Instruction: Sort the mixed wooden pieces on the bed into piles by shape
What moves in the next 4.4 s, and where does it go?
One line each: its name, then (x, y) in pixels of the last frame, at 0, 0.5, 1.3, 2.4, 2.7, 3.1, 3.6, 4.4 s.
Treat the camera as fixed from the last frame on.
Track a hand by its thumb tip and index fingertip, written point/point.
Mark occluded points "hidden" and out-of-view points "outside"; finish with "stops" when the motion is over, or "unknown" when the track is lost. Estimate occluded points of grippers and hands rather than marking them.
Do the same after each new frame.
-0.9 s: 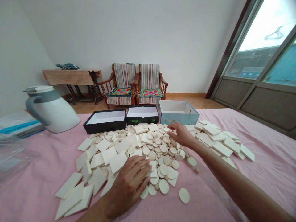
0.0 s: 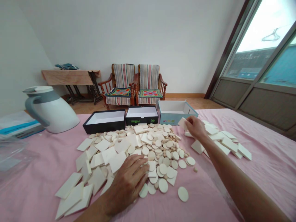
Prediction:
left hand: (145, 174)/(152, 168) (147, 174)/(153, 168) (146, 174)/(152, 169) (146, 173)/(152, 168) (147, 173)/(153, 168) (147, 174)/(153, 168) (147, 175)/(154, 169) (142, 133)/(140, 128)
right hand: (186, 121)/(186, 122) (176, 127)/(175, 132) (160, 132)/(162, 130) unknown

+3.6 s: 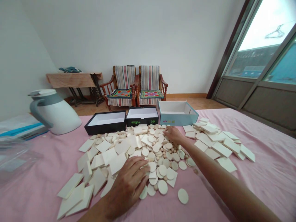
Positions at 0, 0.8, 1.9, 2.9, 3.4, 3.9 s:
rectangular wooden tile: (143, 128) (143, 128) (142, 127) (141, 127) (172, 152) hidden
left hand: (146, 177)/(153, 171) (142, 134)/(140, 129) (138, 129)/(139, 126) (139, 126)/(140, 130) (167, 144)/(168, 148) (146, 126)/(143, 123)
right hand: (164, 132)/(165, 131) (178, 145)/(176, 146) (191, 134)/(191, 134) (186, 139)/(185, 140) (175, 150)/(176, 154) (204, 129)/(201, 130)

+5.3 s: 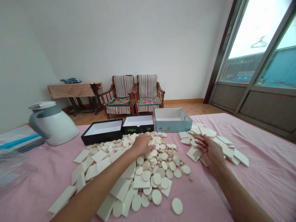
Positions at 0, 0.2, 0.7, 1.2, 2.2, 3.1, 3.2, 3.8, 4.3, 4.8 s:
rectangular wooden tile: hidden hidden hidden (158, 136) (190, 130) hidden hidden hidden hidden hidden
rectangular wooden tile: hidden hidden hidden (140, 154) (140, 154) (140, 154) (140, 154) (140, 154) (140, 154) (152, 143)
left hand: (155, 146)/(154, 142) (153, 149)/(150, 145) (136, 148)/(134, 147) (139, 183)/(140, 176) (139, 190)/(141, 180) (138, 189)/(141, 179) stops
right hand: (200, 135)/(199, 137) (191, 139)/(190, 140) (177, 146)/(177, 148) (161, 139)/(160, 141) (193, 128)/(193, 129) (165, 135)/(159, 135) (164, 135)/(159, 134) (164, 136)/(158, 135) (153, 143)/(148, 139) (154, 148)/(154, 141)

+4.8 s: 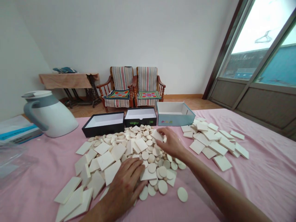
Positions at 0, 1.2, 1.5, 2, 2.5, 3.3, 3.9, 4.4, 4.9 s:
rectangular wooden tile: (149, 174) (149, 174) (149, 174) (149, 174) (149, 174) (148, 175) (148, 159) (185, 136) (208, 124)
left hand: (144, 180)/(147, 168) (144, 180)/(147, 171) (144, 180)/(147, 172) (144, 178)/(147, 172) (144, 178)/(147, 172) (140, 172)/(143, 167) (137, 170)/(139, 158) (137, 170)/(140, 159) (137, 170)/(141, 161)
right hand: (159, 141)/(158, 134) (170, 145)/(160, 135) (153, 141)/(145, 130) (179, 137)/(176, 130) (179, 141)/(176, 132) (156, 178)/(152, 171) (157, 157)/(154, 158) (184, 136)/(187, 138) (207, 126)/(213, 124)

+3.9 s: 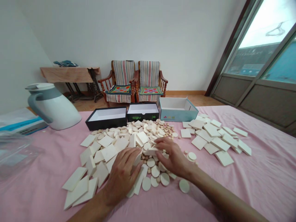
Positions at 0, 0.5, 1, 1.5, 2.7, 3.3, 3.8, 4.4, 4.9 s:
rectangular wooden tile: (151, 152) (187, 131) (211, 120) hidden hidden hidden hidden hidden hidden
rectangular wooden tile: (143, 138) (143, 138) (143, 138) (143, 138) (222, 124) hidden hidden hidden hidden
rectangular wooden tile: hidden hidden hidden hidden (132, 141) (132, 142) (203, 119) hidden hidden
bunch of wooden discs: hidden hidden hidden hidden (187, 158) (187, 158) (187, 158) (188, 157) (167, 151)
left hand: (140, 162)/(142, 151) (140, 162)/(143, 152) (140, 162)/(144, 154) (137, 160)/(142, 154) (133, 157)/(138, 152) (127, 159)/(135, 160) (134, 160)/(138, 153) (140, 165)/(142, 153) (141, 166)/(143, 153)
right hand: (160, 150)/(157, 151) (186, 131)/(189, 133) (210, 122)/(216, 120) (165, 133)/(162, 130) (225, 121)/(228, 119) (136, 144)/(131, 142) (205, 123)/(205, 118) (195, 162)/(187, 151) (173, 152)/(166, 142)

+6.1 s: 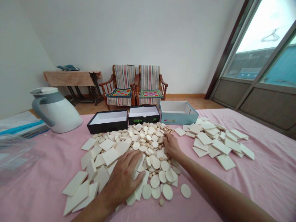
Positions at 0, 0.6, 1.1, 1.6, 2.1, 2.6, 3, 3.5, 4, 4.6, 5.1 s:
square wooden tile: hidden hidden hidden hidden (121, 185) (121, 185) (121, 185) (121, 185) (121, 185) (142, 181) hidden
left hand: (141, 170)/(144, 154) (141, 170)/(144, 154) (141, 170)/(144, 154) (141, 170)/(144, 155) (135, 160)/(137, 153) (119, 151)/(122, 146) (115, 151)/(119, 146) (117, 151)/(121, 147) (131, 160)/(134, 157) (143, 183)/(153, 166) (142, 177)/(146, 158)
right hand: (164, 137)/(163, 135) (161, 125)/(161, 127) (160, 128)/(161, 126) (159, 131)/(158, 129) (182, 132)/(186, 128) (135, 210)/(124, 182) (133, 177)/(128, 166) (139, 145)/(135, 134) (171, 133)/(167, 129) (186, 147)/(181, 145) (155, 158)/(151, 155)

